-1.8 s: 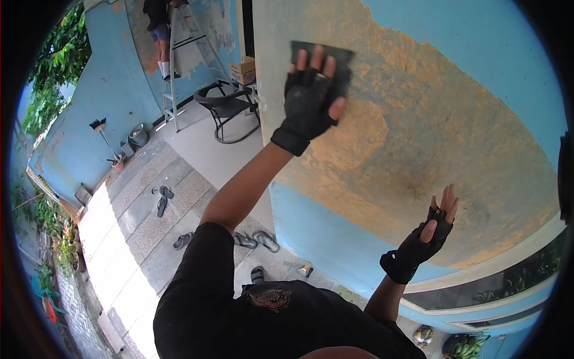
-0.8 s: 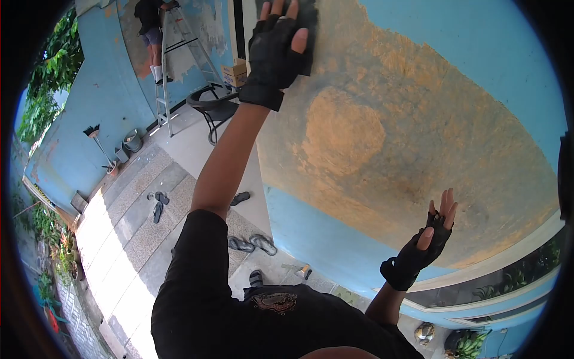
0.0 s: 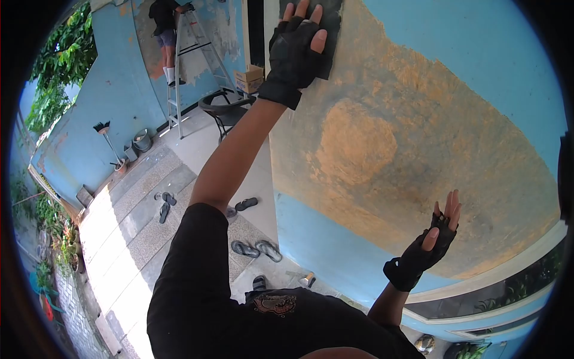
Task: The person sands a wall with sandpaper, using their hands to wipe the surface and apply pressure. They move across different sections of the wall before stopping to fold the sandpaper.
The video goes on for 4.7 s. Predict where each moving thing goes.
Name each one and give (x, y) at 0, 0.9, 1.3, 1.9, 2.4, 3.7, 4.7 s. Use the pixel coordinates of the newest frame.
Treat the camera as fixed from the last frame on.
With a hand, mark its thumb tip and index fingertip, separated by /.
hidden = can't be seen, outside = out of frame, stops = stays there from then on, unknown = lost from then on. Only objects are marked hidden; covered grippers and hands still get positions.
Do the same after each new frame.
dark sandpaper sheet: (310, 38) (319, 52) (322, 43) (353, 51) (336, 65) (329, 143) (329, 142)
left hand: (335, 43)/(329, 14) (339, 51)/(331, 24) (342, 42)/(338, 15) (350, 78)/(367, 58) (342, 99)/(352, 71) (322, 172)/(337, 147) (321, 172)/(337, 145)
right hand: (439, 228)/(462, 200) (449, 239)/(470, 213) (454, 246)/(476, 221) unknown

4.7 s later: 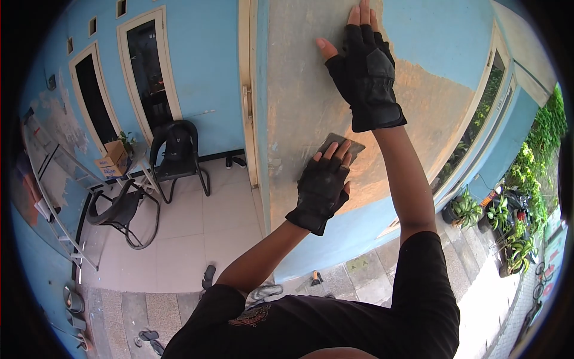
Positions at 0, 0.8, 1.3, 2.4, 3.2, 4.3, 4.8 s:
dark sandpaper sheet: (335, 157) (335, 156) (330, 157) (333, 159) (403, 116) (408, 109) (376, 90)
left hand: (347, 185)/(349, 155) (346, 184)/(349, 155) (346, 183)/(346, 161) (343, 181)/(347, 155) (417, 141)/(411, 113) (412, 124)/(409, 94) (386, 88)/(368, 58)
right hand: (323, 46)/(360, 9) (327, 42)/(361, 9) (319, 96)/(351, 59) (346, 98)/(377, 69) (421, 160)/(420, 141) (442, 153)/(442, 134) unknown

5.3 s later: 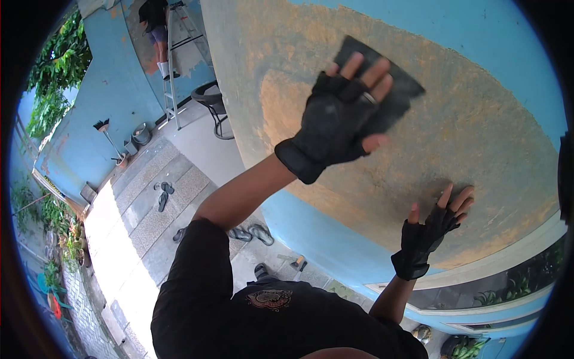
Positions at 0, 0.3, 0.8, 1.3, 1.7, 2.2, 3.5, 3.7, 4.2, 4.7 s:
dark sandpaper sheet: (373, 90) (366, 69) (330, 59) (289, 66) (292, 81) (275, 99) (371, 110) (311, 57) (302, 47) (291, 55)
left hand: (387, 127)/(382, 69) (398, 105)/(376, 42) (353, 77)/(334, 26) (319, 75)/(289, 35) (318, 93)/(298, 51) (291, 110)/(273, 75) (381, 136)/(373, 86) (335, 57)/(309, 15) (325, 34)/outside (313, 41)/(288, 2)

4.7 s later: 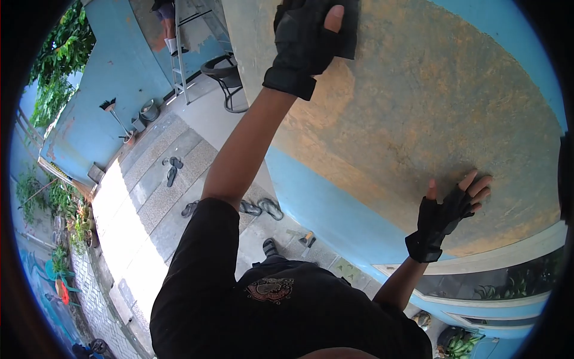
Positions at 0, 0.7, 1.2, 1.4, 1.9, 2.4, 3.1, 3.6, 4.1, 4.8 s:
dark sandpaper sheet: (321, 20) (314, 59) (315, 45) (356, 36) (347, 35) (296, 19) (405, 64) (381, 77) (317, 114) (276, 91)
left hand: (346, 7)/outside (342, 67)/(316, 32) (344, 60)/(323, 18) (374, 56)/(365, 9) (368, 47)/(354, 0) (307, 19)/outside (415, 95)/(415, 41) (398, 107)/(392, 56) (326, 133)/(319, 99) (278, 103)/(278, 78)

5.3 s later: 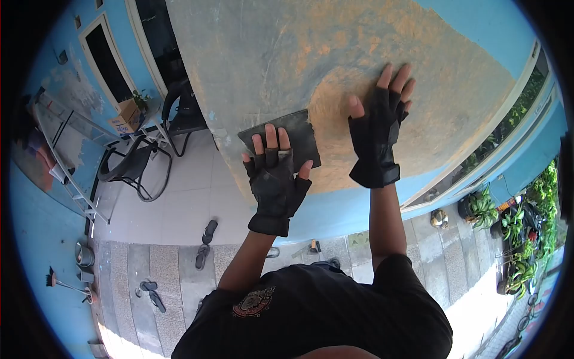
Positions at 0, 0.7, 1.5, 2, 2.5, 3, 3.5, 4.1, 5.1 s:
dark sandpaper sheet: (283, 144) hidden hidden (282, 144) (283, 144) (283, 144) (281, 145) (277, 131) (371, 37)
right hand: (342, 96)/(388, 64) (291, 61)/outside (343, 108)/(374, 73) (322, 133)/(349, 96) (315, 102)/(364, 46) (287, 84)/(315, 19) (370, 155)/(396, 130) (405, 191)/(414, 151) (463, 176)/(446, 137)

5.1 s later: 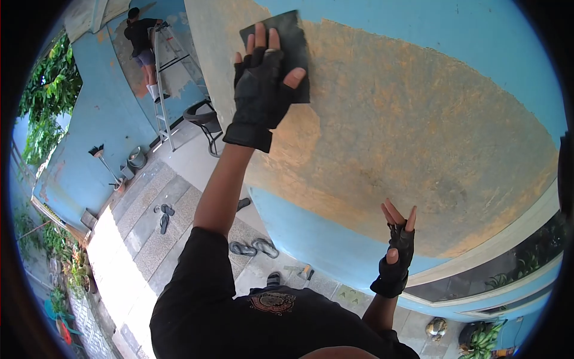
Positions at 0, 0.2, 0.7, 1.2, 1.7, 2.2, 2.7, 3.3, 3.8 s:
dark sandpaper sheet: (278, 61) (306, 109) (334, 151) (320, 130) (264, 87) (247, 105) (245, 111) stops
left hand: (308, 74)/(272, 32) (341, 132)/(310, 80) (357, 178)/(336, 129) (349, 152)/(325, 105) (281, 91)/(258, 62) (261, 114)/(248, 84) (257, 128)/(252, 97) (258, 134)/(254, 98) (254, 132)/(256, 99)
right hand: (394, 252)/(417, 202) (406, 250)/(425, 204) (398, 239)/(411, 197) (395, 239)/(408, 194) (389, 241)/(405, 197) (362, 218)/(389, 179) (259, 90)/(264, 55) (300, 80)/(343, 64) (289, 55)/(334, 36)

